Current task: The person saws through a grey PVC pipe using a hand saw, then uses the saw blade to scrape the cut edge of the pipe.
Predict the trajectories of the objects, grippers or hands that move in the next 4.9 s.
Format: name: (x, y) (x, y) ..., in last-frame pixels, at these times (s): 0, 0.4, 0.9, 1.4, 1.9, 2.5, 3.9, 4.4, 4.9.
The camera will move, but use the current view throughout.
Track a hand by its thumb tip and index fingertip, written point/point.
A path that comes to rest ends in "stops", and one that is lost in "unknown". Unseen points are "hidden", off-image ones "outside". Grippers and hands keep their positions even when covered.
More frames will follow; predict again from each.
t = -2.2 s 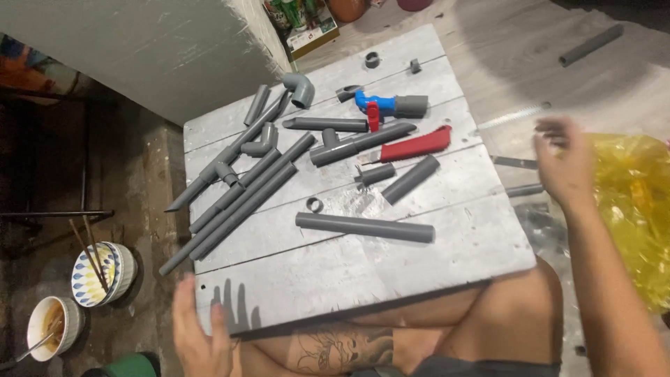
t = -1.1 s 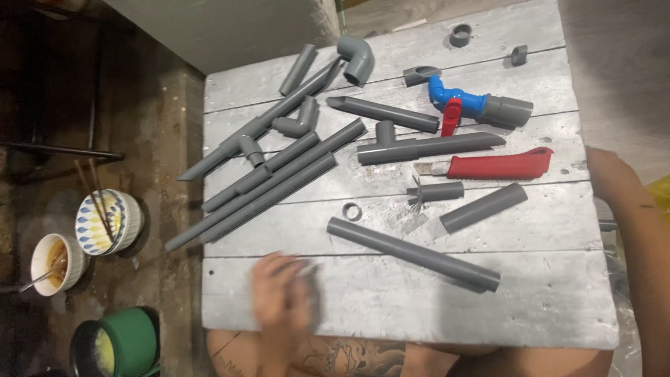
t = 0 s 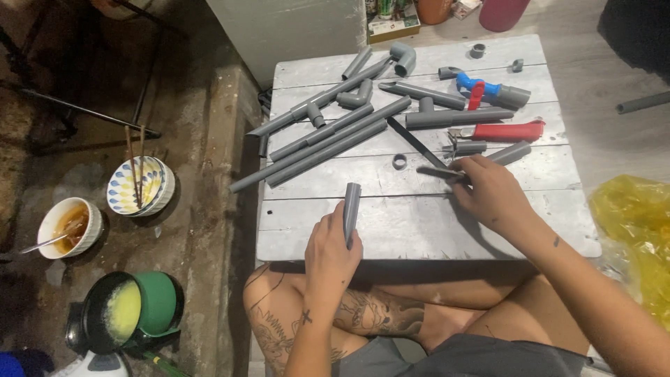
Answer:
metal hacksaw blade: (431, 158) (446, 170) stops
black nail file: (444, 174) (439, 213) (417, 227) (403, 234) (404, 226) (436, 225) (416, 217) (422, 220) (431, 212)
left hand: (354, 236)/(343, 206) (365, 241)/(381, 209) (377, 227)/(382, 210) (389, 224)/(386, 208) (391, 217)/(386, 199) stops
right hand: (458, 188)/(455, 171) (440, 216)/(423, 196) (425, 237)/(412, 210) (403, 245)/(403, 213) (402, 228)/(400, 196) (438, 209)/(421, 187) (413, 223)/(406, 189) (424, 229)/(414, 201) (423, 221)/(413, 190)

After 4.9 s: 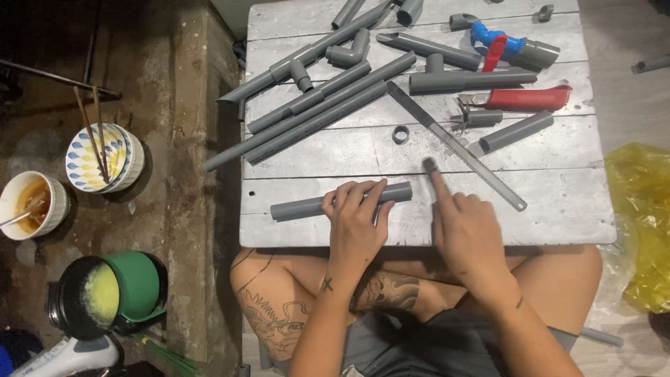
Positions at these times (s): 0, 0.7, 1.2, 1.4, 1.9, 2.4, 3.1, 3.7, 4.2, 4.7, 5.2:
black nail file: (437, 199) (401, 203) (399, 201) (440, 187) (407, 203) (395, 201) (443, 171) (482, 214) (488, 213) (502, 219) (447, 247)
left hand: (391, 201)/(384, 182) (389, 203)/(384, 187) (390, 202)/(379, 183) (389, 199)/(378, 185) (385, 194)/(371, 171) (385, 188)/(364, 160) (395, 192)/(363, 159) (397, 209)/(389, 190) stops
right hand: (428, 210)/(418, 174) (414, 219)/(403, 185) (417, 220)/(404, 189) (442, 208)/(431, 171) (415, 214)/(402, 187) (416, 210)/(400, 183) (438, 199)/(427, 165) (490, 213)/(485, 179) (489, 217)/(494, 183) (501, 218)/(523, 217) (432, 248)/(429, 233)

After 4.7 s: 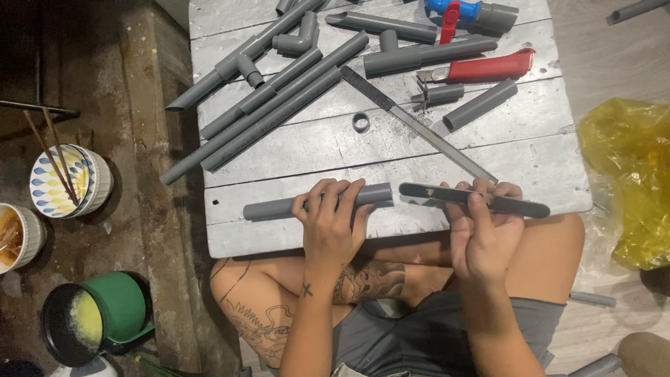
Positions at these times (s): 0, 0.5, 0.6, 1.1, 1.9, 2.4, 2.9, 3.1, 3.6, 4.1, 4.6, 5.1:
straight grey PVC pipe: (317, 202) (311, 203) (311, 203) (301, 220) (317, 216) (317, 215) (308, 210) (300, 207) (287, 207) (273, 209) (288, 202) (298, 205)
black nail file: (474, 200) (418, 236) (407, 245) (387, 268) (425, 269) (417, 267) (406, 264) (405, 271) (438, 239) (447, 240) (412, 206) (406, 207)
left hand: (371, 203)/(362, 182) (367, 200)/(356, 182) (366, 202)/(355, 184) (331, 236)/(326, 216) (348, 231)/(359, 213) (355, 236)/(365, 211) (355, 233)/(362, 204) (361, 231)/(360, 202) (350, 222)/(353, 206) (321, 203)/(335, 202) (326, 196)/(333, 193) (336, 207)/(341, 193)
right hand: (473, 198)/(495, 196) (404, 239)/(398, 224) (400, 256)/(390, 234) (407, 274)/(385, 275) (396, 247)/(387, 239) (394, 244)/(382, 240) (396, 248)/(376, 230) (393, 256)/(376, 230) (398, 258)/(364, 225) (429, 227)/(388, 195) (407, 203)/(394, 184) (401, 229)/(393, 175)

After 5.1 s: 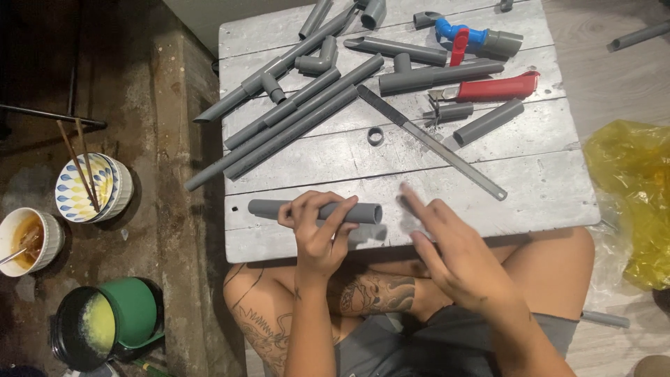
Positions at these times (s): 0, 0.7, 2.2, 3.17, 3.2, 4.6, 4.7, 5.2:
straight grey PVC pipe: (314, 210) (323, 227) (293, 211) (317, 211) (318, 211) (326, 209) (324, 210) (329, 216)
black nail file: (417, 214) (401, 233) (409, 229) (395, 233) (394, 233) (407, 245) (405, 245) (406, 236)
left hand: (350, 213)/(355, 199) (347, 231)/(362, 215) (325, 205)/(324, 191) (348, 203)/(348, 188) (348, 203)/(350, 189) (364, 211)/(369, 198) (364, 209)/(368, 195) (377, 213)/(379, 196)
right hand: (412, 235)/(405, 184) (410, 247)/(402, 225) (404, 241)/(397, 206) (392, 242)/(387, 204) (393, 241)/(387, 204) (405, 251)/(402, 216) (402, 250)/(400, 216) (401, 244)/(403, 206)

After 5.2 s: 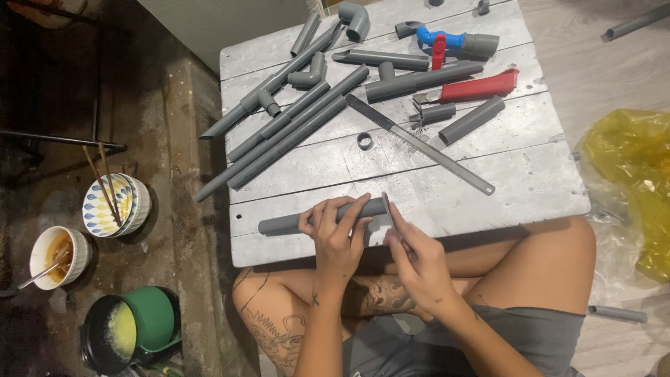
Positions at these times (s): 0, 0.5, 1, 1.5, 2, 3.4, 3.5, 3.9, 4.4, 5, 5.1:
straight grey PVC pipe: (322, 217) (324, 222) (322, 222) (322, 223) (317, 223) (479, 170) (474, 173) (422, 151) (393, 148) (401, 157) (405, 165)
black nail file: (398, 232) (398, 242) (398, 255) (400, 257) (399, 258) (376, 208) (377, 207) (385, 218) (384, 219) (387, 221) (389, 222)
left hand: (368, 212)/(368, 196) (373, 220)/(373, 205) (375, 219)/(374, 207) (376, 220)/(375, 208) (373, 219)/(367, 203) (360, 221)/(359, 206) (369, 211)/(355, 185) (387, 224)/(379, 204) (392, 230)/(377, 211) stops
right hand: (391, 240)/(391, 204) (395, 247)/(394, 210) (391, 249)/(393, 209) (392, 245)/(391, 206) (397, 248)/(390, 213) (447, 211)/(446, 186) (435, 204)/(437, 196) (368, 144)/(385, 180) (352, 142)/(366, 180) (358, 147)/(370, 185) (360, 148)/(372, 185)

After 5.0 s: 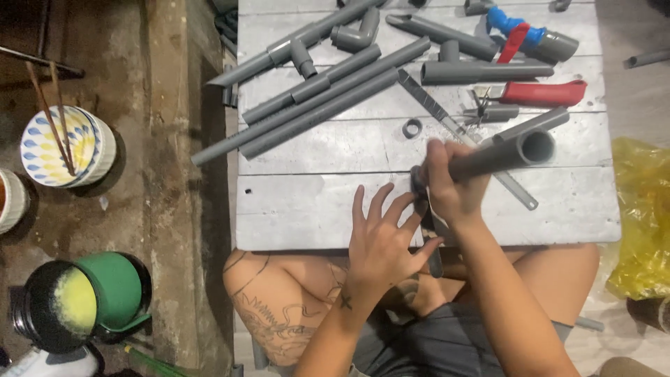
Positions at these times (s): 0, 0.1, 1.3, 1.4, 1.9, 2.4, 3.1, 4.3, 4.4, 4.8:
straight grey PVC pipe: (482, 162) (484, 171) (463, 139) (466, 140) (462, 140) (463, 136) (462, 139) (472, 145) (471, 142) (478, 135)
left hand: (440, 237)/(423, 213) (440, 238)/(423, 214) outside outside (307, 372)/(304, 366) outside (292, 368)/(275, 335) (271, 327)/(241, 302) (276, 331)/(259, 314) (362, 293)/(339, 277)
right hand: (430, 140)/(430, 185) (432, 142)/(432, 185) (431, 119)/(455, 131) (433, 120)/(451, 136) (440, 117)/(440, 152) (441, 112)/(446, 152) (434, 120)/(446, 143) (433, 135)/(449, 158) (429, 133)/(445, 155) (435, 131)/(436, 161)

